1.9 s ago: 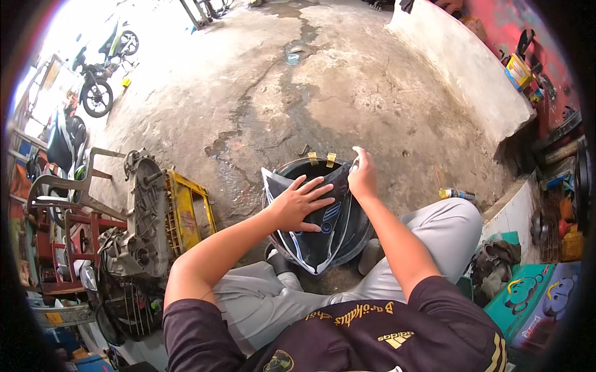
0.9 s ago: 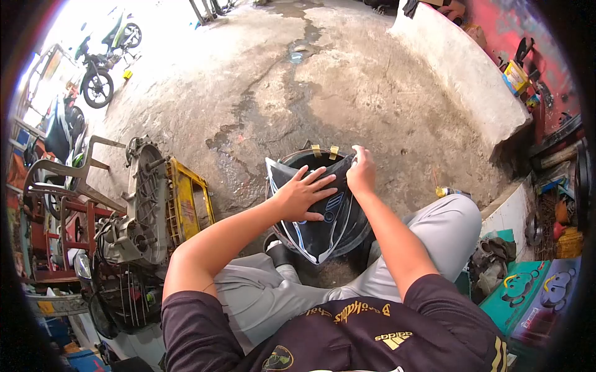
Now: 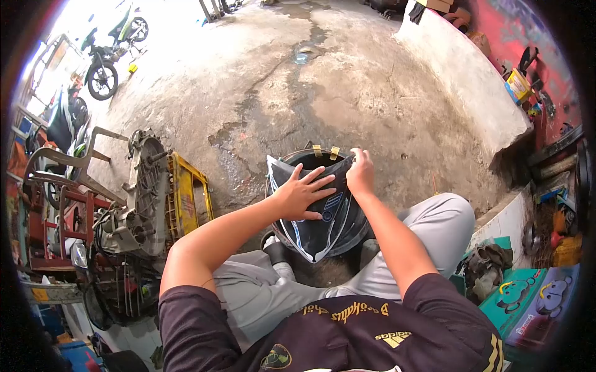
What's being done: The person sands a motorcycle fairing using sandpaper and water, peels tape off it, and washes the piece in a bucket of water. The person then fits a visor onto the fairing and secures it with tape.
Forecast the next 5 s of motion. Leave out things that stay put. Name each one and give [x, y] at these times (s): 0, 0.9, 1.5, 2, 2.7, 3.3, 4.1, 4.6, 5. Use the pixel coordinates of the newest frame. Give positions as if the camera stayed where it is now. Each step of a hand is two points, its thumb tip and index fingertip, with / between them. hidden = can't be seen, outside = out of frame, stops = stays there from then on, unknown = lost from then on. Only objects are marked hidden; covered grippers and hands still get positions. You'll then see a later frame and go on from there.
right hand: [357, 162]/[353, 150] [357, 158]/[355, 147] [355, 163]/[352, 152] [354, 168]/[351, 157] [354, 163]/[348, 155] [352, 170]/[347, 161] [356, 167]/[352, 157] stops

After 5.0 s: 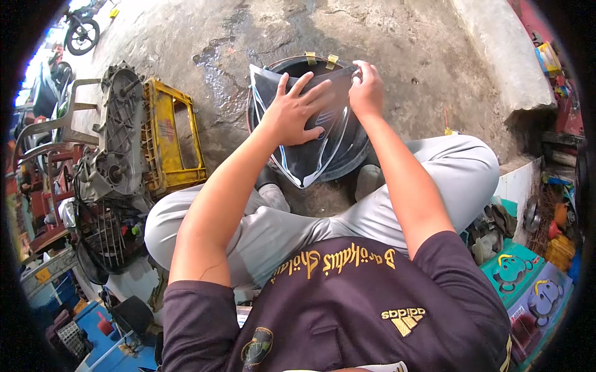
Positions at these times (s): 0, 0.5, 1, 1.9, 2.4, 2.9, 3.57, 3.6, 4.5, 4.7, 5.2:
small piece of sandpaper: [357, 75] [351, 77] [354, 78] [353, 75] [340, 78] [351, 76] [352, 76] [357, 75] [349, 78] [358, 72] [345, 78]
left hand: [318, 129]/[333, 96] [322, 128]/[334, 96] [322, 125]/[330, 92] [320, 125]/[321, 87] [321, 126]/[316, 83] [321, 129]/[318, 83] [322, 129]/[320, 83] [322, 129]/[320, 83] [313, 102]/[325, 76] [306, 105]/[327, 80] [307, 106]/[328, 90]
right hand: [358, 75]/[354, 63] [354, 76]/[349, 65] [358, 77]/[353, 66] [352, 76]/[350, 63] [344, 78]/[341, 65] [352, 75]/[351, 63] [355, 77]/[351, 66] [359, 76]/[356, 64] [350, 79]/[348, 64] [357, 73]/[357, 58] [348, 79]/[345, 66]

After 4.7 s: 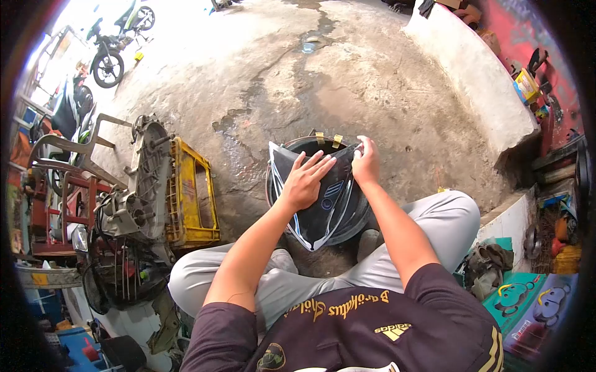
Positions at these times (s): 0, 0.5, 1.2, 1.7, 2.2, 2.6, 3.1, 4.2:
small piece of sandpaper: [359, 150] [348, 156] [346, 157] [358, 153] [351, 157] [361, 151] [359, 154] [359, 149]
left hand: [317, 180]/[334, 160] [318, 181]/[334, 168] [322, 181]/[323, 154] [322, 181]/[323, 156] [319, 179]/[303, 150] stops
right hand: [358, 151]/[358, 138] [350, 157]/[348, 146] [347, 158]/[345, 147] [361, 154]/[359, 144] [354, 157]/[351, 146] [360, 152]/[361, 136] [359, 157]/[360, 140] [360, 149]/[360, 131]

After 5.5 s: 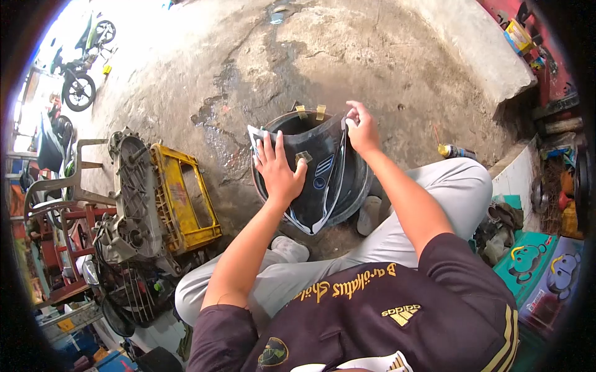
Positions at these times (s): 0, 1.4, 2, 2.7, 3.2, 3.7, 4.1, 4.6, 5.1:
right hand: [349, 123]/[348, 108] [334, 131]/[346, 113] [333, 132]/[346, 116] [330, 136]/[346, 114] [330, 133]/[345, 113] [326, 139]/[345, 118] [326, 136]/[344, 114] [328, 126]/[345, 111] [327, 127]/[346, 113]

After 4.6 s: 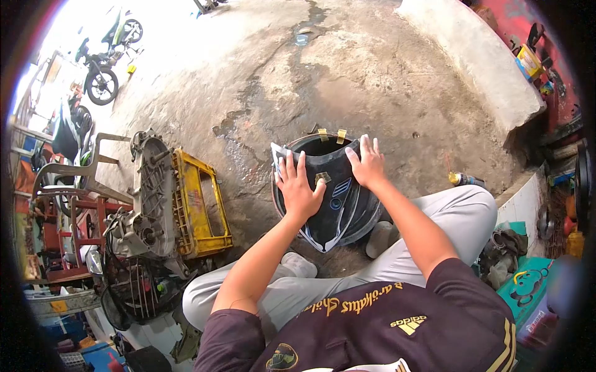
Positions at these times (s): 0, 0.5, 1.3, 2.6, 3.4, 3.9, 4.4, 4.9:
small piece of sandpaper: [364, 141] [363, 142] [364, 140] [364, 139] [363, 139] [358, 141] [355, 139] [330, 151]
right hand: [347, 150]/[364, 136] [347, 151]/[365, 139] [345, 146]/[364, 135] [343, 151]/[364, 135] [345, 148]/[364, 134] [340, 156]/[355, 141] [344, 150]/[355, 138] [327, 176]/[332, 156]

